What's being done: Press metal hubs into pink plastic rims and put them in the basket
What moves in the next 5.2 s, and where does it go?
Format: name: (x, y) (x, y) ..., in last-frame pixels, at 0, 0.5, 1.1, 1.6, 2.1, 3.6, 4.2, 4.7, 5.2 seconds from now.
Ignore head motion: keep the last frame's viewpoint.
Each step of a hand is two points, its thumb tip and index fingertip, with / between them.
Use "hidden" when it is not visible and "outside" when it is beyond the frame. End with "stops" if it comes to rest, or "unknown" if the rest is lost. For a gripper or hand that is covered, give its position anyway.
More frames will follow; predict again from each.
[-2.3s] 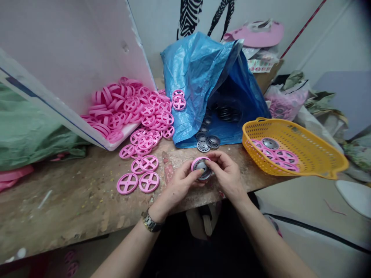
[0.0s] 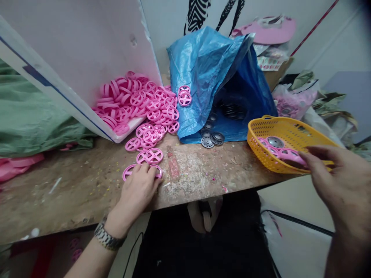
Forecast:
pink plastic rim: (258, 158) (292, 152) (292, 152) (292, 152) (292, 152) (292, 152) (292, 152) (292, 152) hidden
pink plastic rim: (153, 173) (182, 171) (183, 169) (190, 161) (197, 165) (205, 173) (209, 172) (209, 176) (291, 147)
round metal hub: (217, 137) (217, 137) (219, 139) (211, 153) (197, 164) (205, 173) (209, 173) (208, 179) (288, 150)
left hand: (159, 176)/(155, 175) (184, 178)/(184, 176) (188, 175)/(184, 159) (190, 157)/(190, 154) (192, 161)/(201, 160) (208, 178)/(208, 169) (206, 179)/(211, 168) (205, 176)/(210, 176) (170, 158)/(162, 143)

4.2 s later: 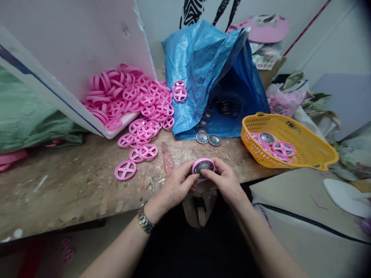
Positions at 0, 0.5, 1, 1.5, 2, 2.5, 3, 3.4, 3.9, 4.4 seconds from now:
pink plastic rim: (203, 168) (203, 172) (282, 143) (280, 150) stops
round metal hub: (203, 169) (203, 175) (279, 146) hidden hidden hidden hidden hidden hidden hidden
pink plastic rim: (148, 151) (148, 151) (149, 151) (163, 152) (182, 160) (189, 156) (198, 164) (199, 164) stops
round metal hub: (214, 141) (214, 141) (214, 141) (214, 141) (215, 139) (211, 149) (199, 162) (199, 166) (200, 171) (200, 166)
left hand: (201, 175)/(205, 164) (199, 171)/(204, 172) (165, 155)/(156, 139) (169, 156)/(162, 141) (189, 167)/(182, 146) (187, 153)/(189, 151) (195, 158)/(200, 157) (196, 161)/(202, 161) (198, 166)/(202, 169) (201, 171)/(202, 160)
right hand: (201, 170)/(201, 168) (204, 169)/(201, 171) (276, 144)/(277, 144) (225, 148)/(222, 144) (214, 141)/(216, 140) (211, 148)/(207, 148) (201, 159)/(197, 155) (199, 164)/(201, 163) (200, 168)/(203, 168) (202, 163)/(204, 163)

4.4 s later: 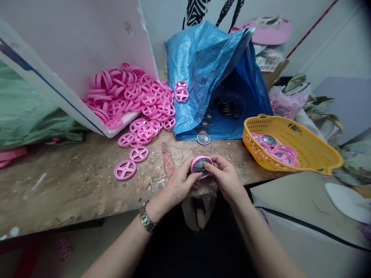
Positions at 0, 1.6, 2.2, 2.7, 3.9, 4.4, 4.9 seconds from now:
pink plastic rim: (201, 166) hidden (283, 154) stops
pink plastic rim: (139, 153) (139, 154) (159, 156) (175, 162) (195, 170) (195, 172) (196, 173)
round metal hub: (203, 138) (203, 138) (202, 138) (206, 133) (195, 173) stops
left hand: (202, 172)/(203, 160) (150, 158)/(141, 145) (165, 159)/(158, 139) (183, 168)/(178, 145) (191, 163)/(198, 163) (195, 175)/(198, 169) (195, 180)/(198, 168)

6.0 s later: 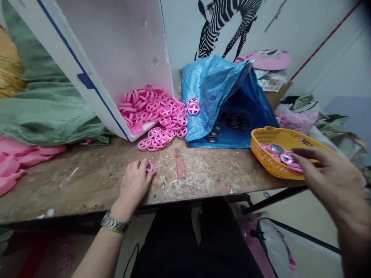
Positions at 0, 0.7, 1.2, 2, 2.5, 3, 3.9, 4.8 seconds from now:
pink plastic rim: (146, 167) (181, 170) (193, 168) (207, 169) (210, 174) (211, 175) (211, 175) (292, 154)
round metal hub: hidden hidden (220, 150) (212, 168) (211, 175) (213, 176) (213, 175) hidden
left hand: (153, 170)/(148, 162) (185, 174)/(180, 150) (200, 170)/(186, 149) (211, 177)/(206, 151) (210, 173)/(211, 170) (211, 177)/(214, 170) (210, 176)/(210, 163) (169, 140)/(161, 131)

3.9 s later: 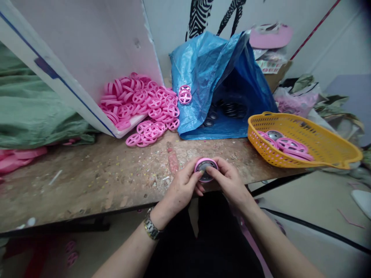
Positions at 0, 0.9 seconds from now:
pink plastic rim: (206, 168) (291, 142)
left hand: (202, 171)/(203, 157) (159, 135)/(150, 125)

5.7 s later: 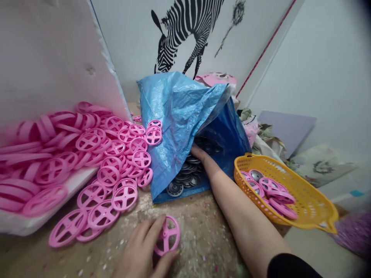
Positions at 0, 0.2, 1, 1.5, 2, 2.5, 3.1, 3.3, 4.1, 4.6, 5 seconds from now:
pink plastic rim: (166, 236) (165, 235) (164, 234) (166, 236) (165, 233) (169, 244) outside outside outside outside outside
bunch of metal hubs: (188, 171) (188, 175) (187, 182) (187, 190) (207, 212) stops
left hand: (169, 244)/(166, 218) (170, 243)/(165, 217) (173, 246)/(168, 215) (176, 251)/(170, 218) (176, 250)/(168, 214) (181, 260)/(173, 219) outside/(201, 255) outside/(201, 267) outside outside outside
right hand: (178, 143)/(177, 140) (178, 148)/(176, 145) (187, 167)/(182, 160) (193, 175)/(191, 163) outside outside outside outside outside outside outside

